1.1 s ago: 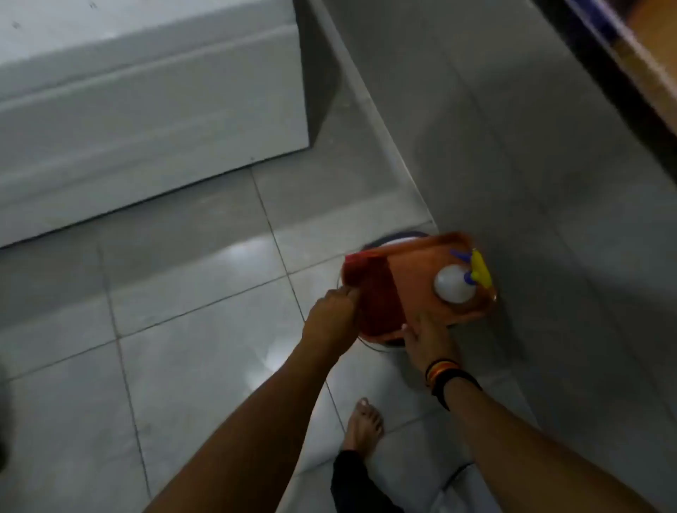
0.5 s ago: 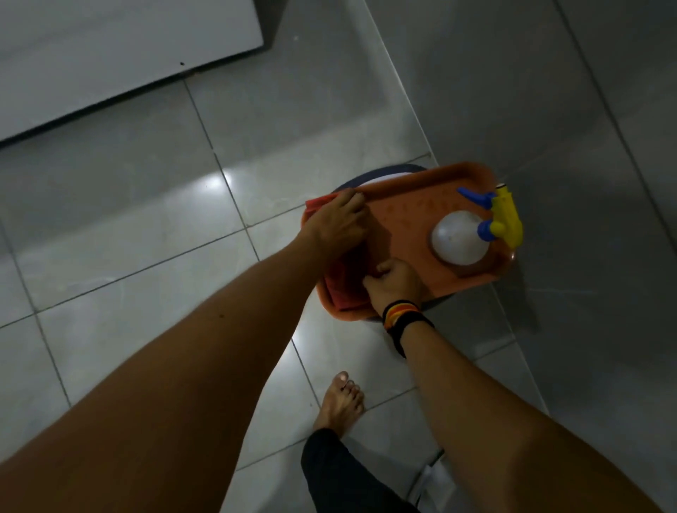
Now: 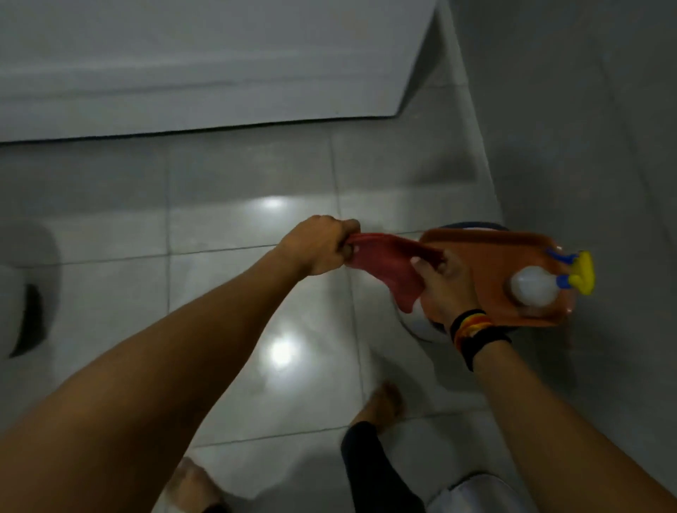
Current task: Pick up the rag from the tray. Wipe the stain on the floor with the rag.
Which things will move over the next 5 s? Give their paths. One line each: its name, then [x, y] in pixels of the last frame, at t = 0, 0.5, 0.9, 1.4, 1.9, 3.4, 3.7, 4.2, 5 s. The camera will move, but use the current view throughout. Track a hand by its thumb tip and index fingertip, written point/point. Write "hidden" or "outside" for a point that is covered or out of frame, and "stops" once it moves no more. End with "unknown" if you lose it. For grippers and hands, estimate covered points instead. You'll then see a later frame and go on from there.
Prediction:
red rag: [392, 264] [131, 339] [159, 396] [170, 406] [164, 370] [155, 323] [116, 383] [183, 369] [222, 405]
left hand: [351, 247]/[348, 246] [96, 347]/[106, 340] [149, 424]/[159, 408] [137, 403]/[129, 393] [151, 412]/[112, 414] [165, 412]/[106, 412] [163, 409]/[106, 413] [162, 411]/[105, 414] [189, 429]/[155, 420]
right hand: [416, 260]/[418, 253] [165, 319]/[162, 314] [201, 389]/[201, 386] [182, 393]/[201, 369] [150, 380]/[150, 357] [137, 329]/[140, 307] [118, 390]/[101, 386] [178, 377]/[174, 355] [226, 378]/[222, 366]

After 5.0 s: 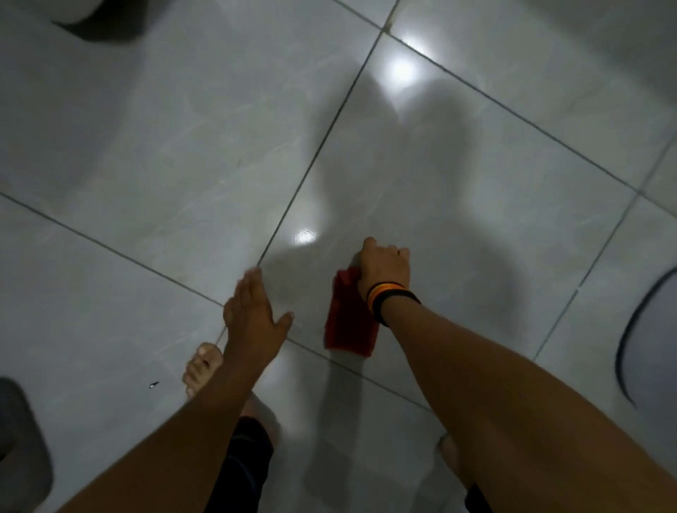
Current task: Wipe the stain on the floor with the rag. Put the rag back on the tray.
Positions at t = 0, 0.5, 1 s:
red rag: [352, 312] [580, 377] outside
left hand: [293, 313]/[252, 270] [523, 402]/[532, 326] outside
right hand: [371, 278]/[370, 256] [650, 443]/[657, 426] outside

